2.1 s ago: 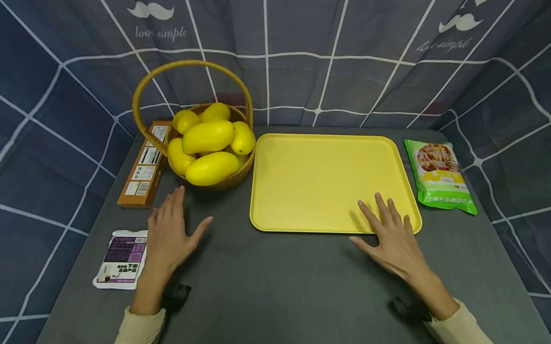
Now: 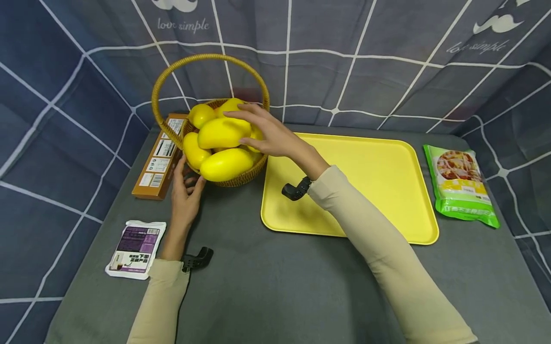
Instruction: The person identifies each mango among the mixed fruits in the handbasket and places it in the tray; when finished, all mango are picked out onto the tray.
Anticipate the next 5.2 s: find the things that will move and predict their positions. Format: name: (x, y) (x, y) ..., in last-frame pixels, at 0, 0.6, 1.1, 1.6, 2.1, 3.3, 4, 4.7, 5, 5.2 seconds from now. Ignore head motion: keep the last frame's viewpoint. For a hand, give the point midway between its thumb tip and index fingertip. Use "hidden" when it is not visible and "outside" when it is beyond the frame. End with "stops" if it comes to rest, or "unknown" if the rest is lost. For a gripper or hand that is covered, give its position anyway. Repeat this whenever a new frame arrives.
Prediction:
yellow mango: (224, 133) (224, 134) (226, 130) (257, 123) (299, 137) (296, 151) stops
right hand: (228, 127) (224, 132) (228, 129) (262, 127) (301, 143) (295, 153) (292, 157) (293, 156) (283, 152) (260, 155)

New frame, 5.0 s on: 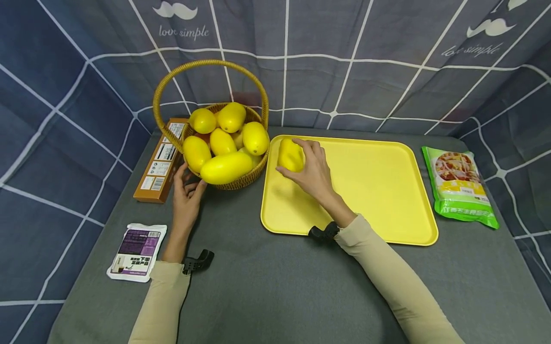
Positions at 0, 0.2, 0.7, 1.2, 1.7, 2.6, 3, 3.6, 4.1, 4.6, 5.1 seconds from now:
yellow mango: (226, 167) (226, 167) (225, 167) (225, 167) (225, 168) (240, 168) (272, 175) (286, 195) stops
right hand: (282, 154) (259, 158) (220, 170) (217, 169) (217, 169) (236, 171) (268, 178) (283, 199) (282, 205) (273, 201) (276, 201)

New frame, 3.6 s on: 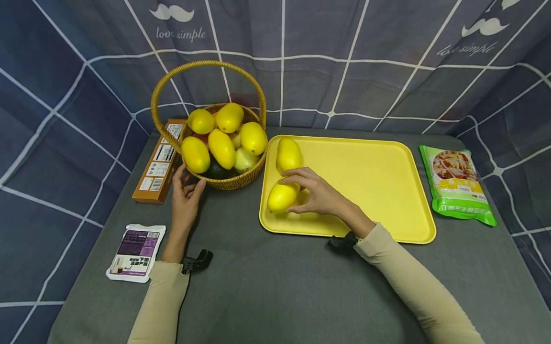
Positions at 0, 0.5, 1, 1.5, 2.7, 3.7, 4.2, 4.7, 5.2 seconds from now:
yellow mango: (253, 138) (253, 138) (253, 138) (253, 138) (253, 138) (252, 139) (252, 140) (256, 138) (268, 139)
right hand: (281, 198) (280, 205) (271, 201) (274, 201) (263, 174) (242, 139) (243, 141) (246, 141) (261, 143)

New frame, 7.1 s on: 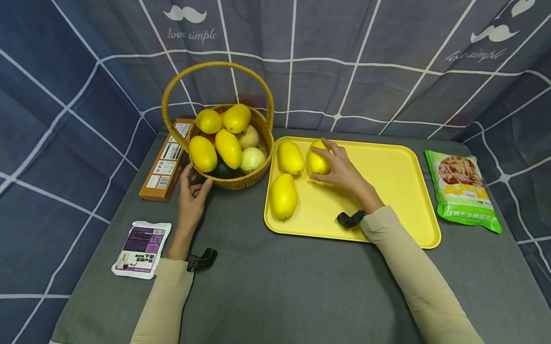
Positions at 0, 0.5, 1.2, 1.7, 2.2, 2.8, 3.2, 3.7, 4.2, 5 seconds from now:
yellow mango: (203, 154) (203, 154) (203, 154) (203, 154) (203, 154) (203, 154) (202, 153) (202, 153) (212, 151) (281, 174)
right hand: (310, 162) (307, 160) (299, 155) (249, 148) (206, 158) (193, 160) (191, 161) (192, 160) (206, 159) (278, 184)

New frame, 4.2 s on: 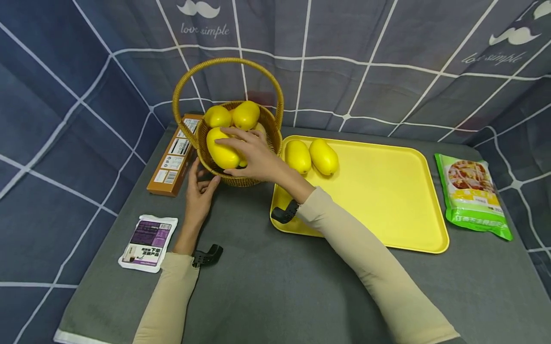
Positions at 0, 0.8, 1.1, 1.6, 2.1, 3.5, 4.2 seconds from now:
yellow mango: (222, 148) (290, 173) (311, 183) (322, 192) (322, 195) stops
right hand: (216, 156) (287, 184) (309, 194) (321, 201) (316, 203) (312, 201) (291, 170)

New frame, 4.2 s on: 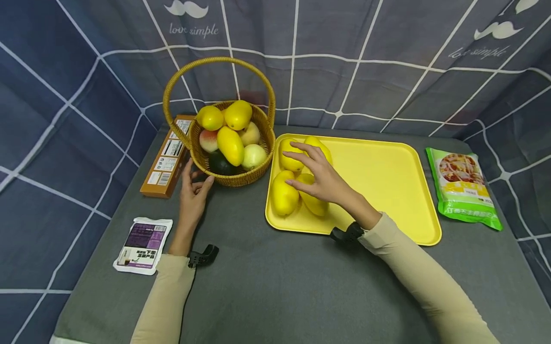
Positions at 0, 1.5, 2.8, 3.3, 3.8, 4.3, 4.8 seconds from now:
yellow mango: (238, 115) (236, 116) (239, 114) (247, 122) (268, 130) (296, 133) (336, 137)
right hand: (283, 168) (226, 115) (231, 115) (241, 127) (264, 138) (294, 143) (336, 144)

